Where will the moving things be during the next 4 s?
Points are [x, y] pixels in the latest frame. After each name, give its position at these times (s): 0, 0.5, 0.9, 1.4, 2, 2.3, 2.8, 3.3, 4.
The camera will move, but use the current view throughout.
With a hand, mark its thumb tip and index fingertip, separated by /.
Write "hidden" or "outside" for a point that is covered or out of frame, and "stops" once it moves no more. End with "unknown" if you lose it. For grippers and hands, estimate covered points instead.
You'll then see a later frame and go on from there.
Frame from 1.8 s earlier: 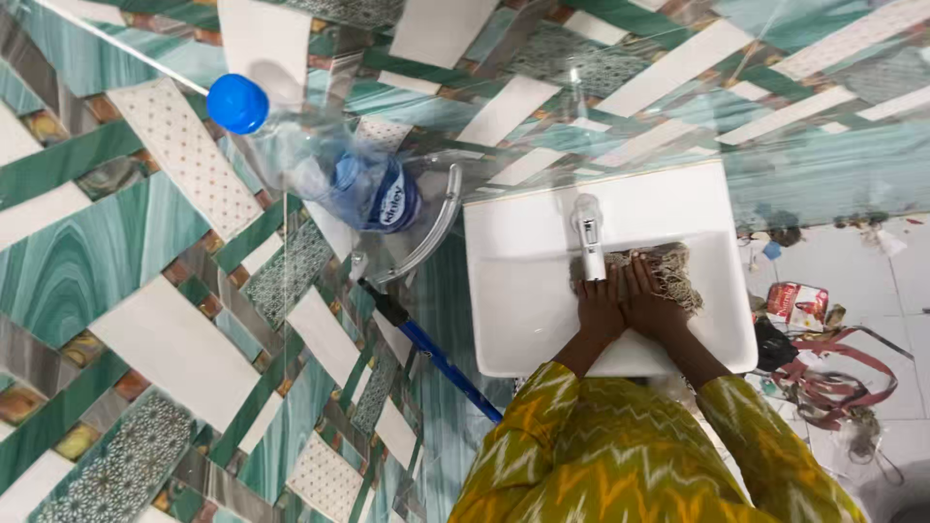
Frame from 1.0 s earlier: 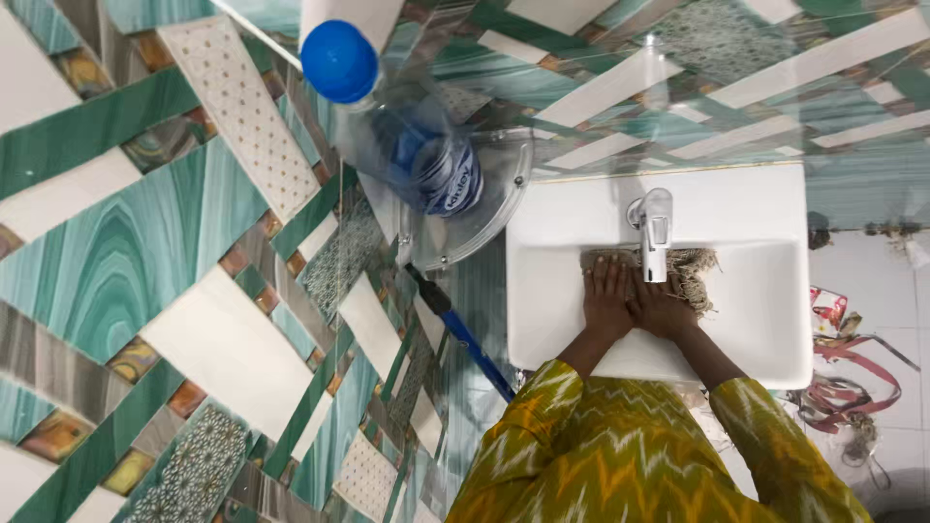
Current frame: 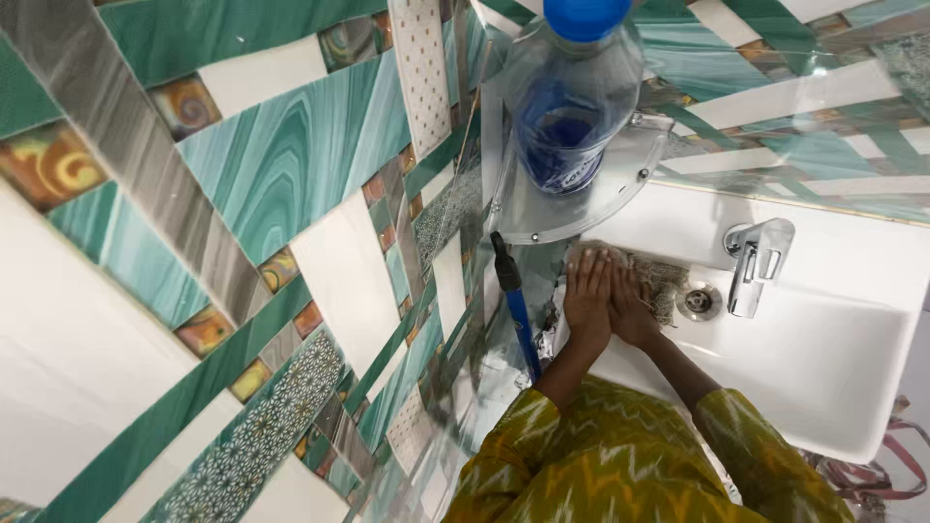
gray-brown frayed cleaning rag: [636, 279] [621, 263] [596, 258] [586, 265] [586, 294] [589, 297] [594, 322] [627, 337] [763, 391]
left hand: [589, 278]/[588, 253] [587, 282]/[577, 241] [585, 304]/[560, 289] [570, 316]/[537, 296] [583, 332]/[547, 294] [588, 338]/[546, 306] [603, 350]/[583, 318] [671, 370]/[643, 331] [780, 453]/[770, 396]
right hand: [600, 304]/[613, 263] [591, 288]/[599, 247] [565, 301]/[562, 270] [548, 314]/[550, 300] [560, 304]/[551, 275] [560, 316]/[563, 275] [600, 349]/[597, 302] [651, 349]/[654, 336] [766, 420]/[784, 386]

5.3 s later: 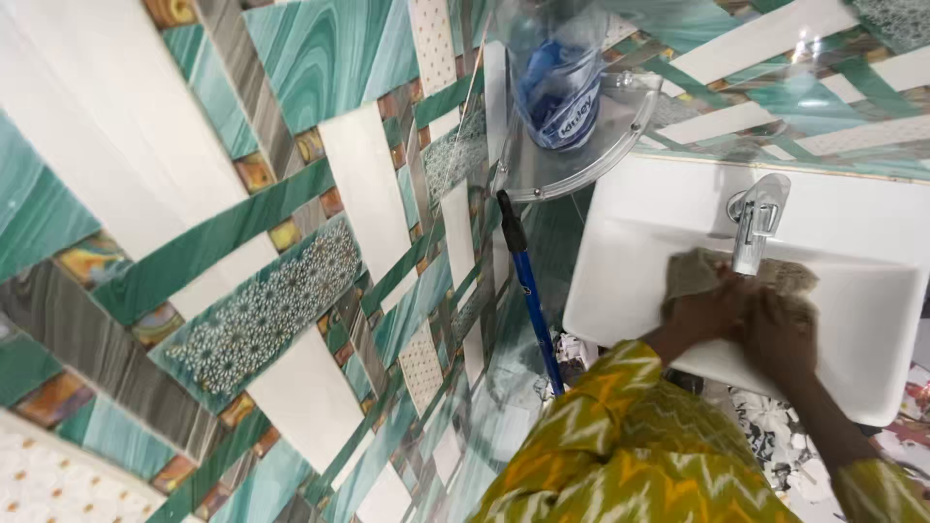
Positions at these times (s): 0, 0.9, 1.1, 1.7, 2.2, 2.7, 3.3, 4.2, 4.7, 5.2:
gray-brown frayed cleaning rag: [738, 285] [608, 252] [614, 250] [640, 217] [685, 228] [690, 255] [711, 268] [798, 236] [826, 225] [861, 230]
left hand: [757, 331]/[762, 279] [603, 272]/[597, 237] [600, 261]/[598, 225] [635, 218]/[633, 186] [714, 258]/[720, 216] [687, 270]/[708, 224] [708, 267]/[701, 257] [773, 277]/[782, 236] [812, 274]/[787, 225] [859, 277]/[884, 227]
right hand: [729, 328]/[745, 306] [608, 292]/[604, 258] [605, 287]/[600, 256] [608, 270]/[640, 219] [691, 297]/[712, 267] [736, 294]/[746, 278] [702, 310]/[733, 282] [778, 246]/[801, 211] [784, 242]/[803, 206] [870, 253]/[907, 217]

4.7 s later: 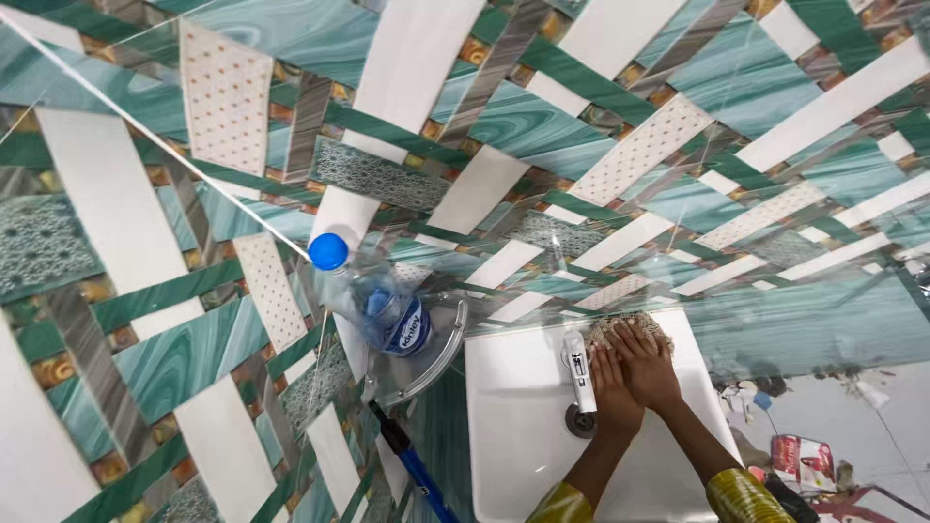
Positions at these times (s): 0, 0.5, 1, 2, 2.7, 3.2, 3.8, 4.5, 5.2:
gray-brown frayed cleaning rag: [631, 337] [654, 332] [696, 389] [574, 463] [594, 425] [576, 416] [589, 431] [487, 412] [499, 361]
left hand: [644, 377]/[608, 345] [675, 366]/[664, 326] [728, 455]/[720, 396] [597, 492]/[569, 442] [598, 449]/[581, 404] [604, 440]/[578, 395] [583, 435]/[561, 409] [501, 442]/[468, 415] [507, 375]/[492, 349]
right hand: [614, 359]/[609, 328] [669, 346]/[672, 314] [711, 413]/[728, 379] [609, 489]/[599, 471] [598, 445]/[594, 416] [597, 443]/[592, 402] [600, 469]/[598, 447] [517, 453]/[494, 431] [522, 411]/[505, 377]

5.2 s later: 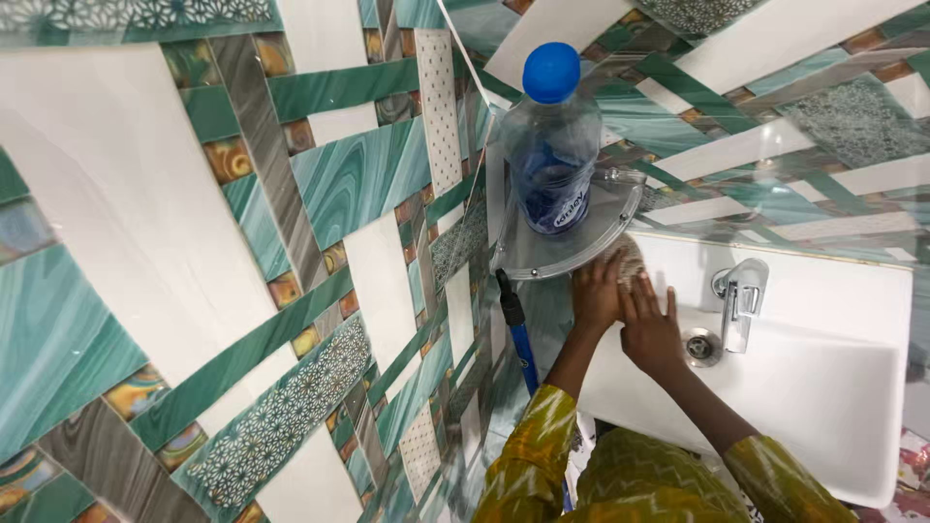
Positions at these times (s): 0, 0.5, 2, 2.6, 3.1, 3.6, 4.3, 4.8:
gray-brown frayed cleaning rag: [622, 267] [650, 269] [601, 385] [650, 428] [693, 453] [810, 463] [832, 407] [808, 338]
left hand: [624, 285]/[619, 252] [654, 286]/[655, 255] [635, 416]/[607, 375] [644, 461]/[633, 424] [677, 484]/[663, 436] [804, 499]/[804, 438] [872, 453]/[834, 364] [785, 359]/[782, 311]
right hand: [627, 325]/[625, 286] [641, 326]/[654, 285] [637, 431]/[627, 409] [650, 457]/[662, 436] [689, 469]/[698, 436] [814, 486]/[818, 454] [844, 390]/[849, 353] [775, 341]/[782, 302]

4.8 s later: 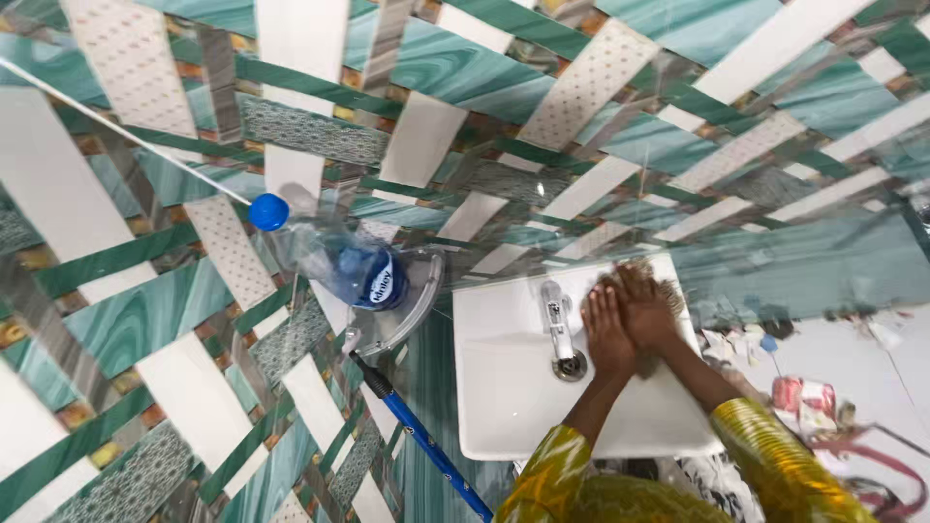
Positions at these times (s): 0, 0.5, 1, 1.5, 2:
gray-brown frayed cleaning rag: [639, 302] [632, 291] [651, 304] [649, 361] [519, 400]
left hand: [634, 325]/[607, 288] [655, 319]/[623, 268] [672, 337]/[673, 283] [679, 422]/[658, 350] [540, 433]/[542, 403]
right hand: [622, 313]/[613, 280] [633, 286]/[627, 263] [666, 301]/[680, 267] [640, 375]/[647, 336] [523, 429]/[524, 391]

